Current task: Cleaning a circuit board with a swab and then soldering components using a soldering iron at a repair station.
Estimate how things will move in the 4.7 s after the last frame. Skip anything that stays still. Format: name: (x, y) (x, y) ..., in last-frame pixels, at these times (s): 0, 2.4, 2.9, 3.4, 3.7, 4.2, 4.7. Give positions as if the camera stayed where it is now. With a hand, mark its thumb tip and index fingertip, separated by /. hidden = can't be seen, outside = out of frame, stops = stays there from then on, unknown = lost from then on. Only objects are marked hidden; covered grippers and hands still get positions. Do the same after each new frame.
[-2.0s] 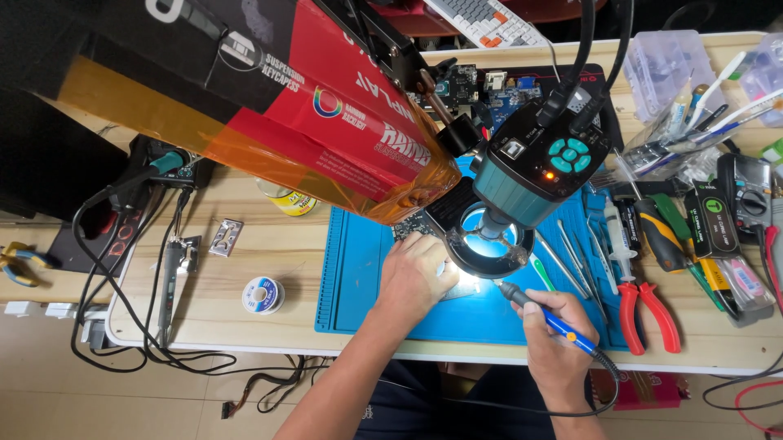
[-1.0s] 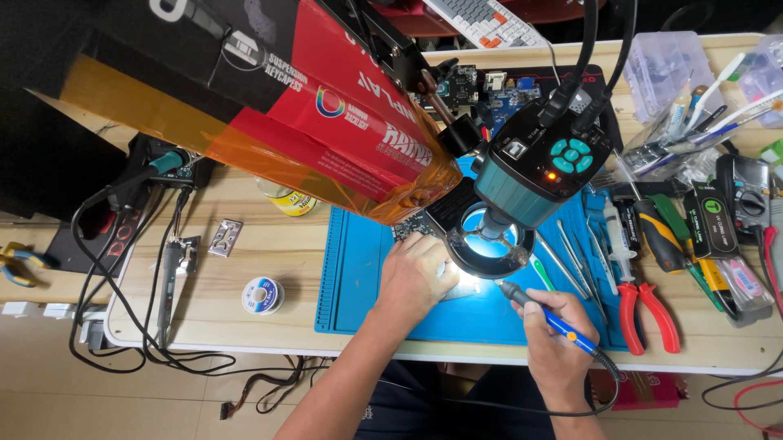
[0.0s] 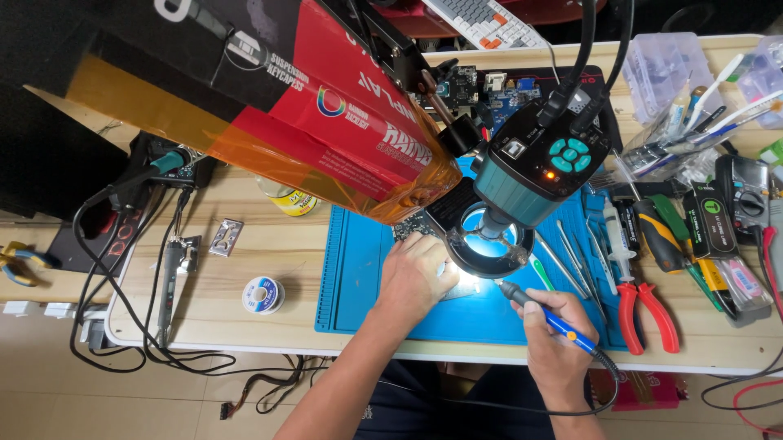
blue soldering iron: (551, 319) hidden hidden outside outside (538, 336) (540, 342)
small white swab: (440, 269) (436, 266) (420, 277) (415, 291) (423, 292) stops
left hand: (443, 263)/(439, 269) (444, 259)/(442, 264) (431, 267)/(432, 272) (420, 269)/(426, 277) (427, 274)/(433, 283) (426, 275)/(431, 286) (432, 278)/(435, 287)

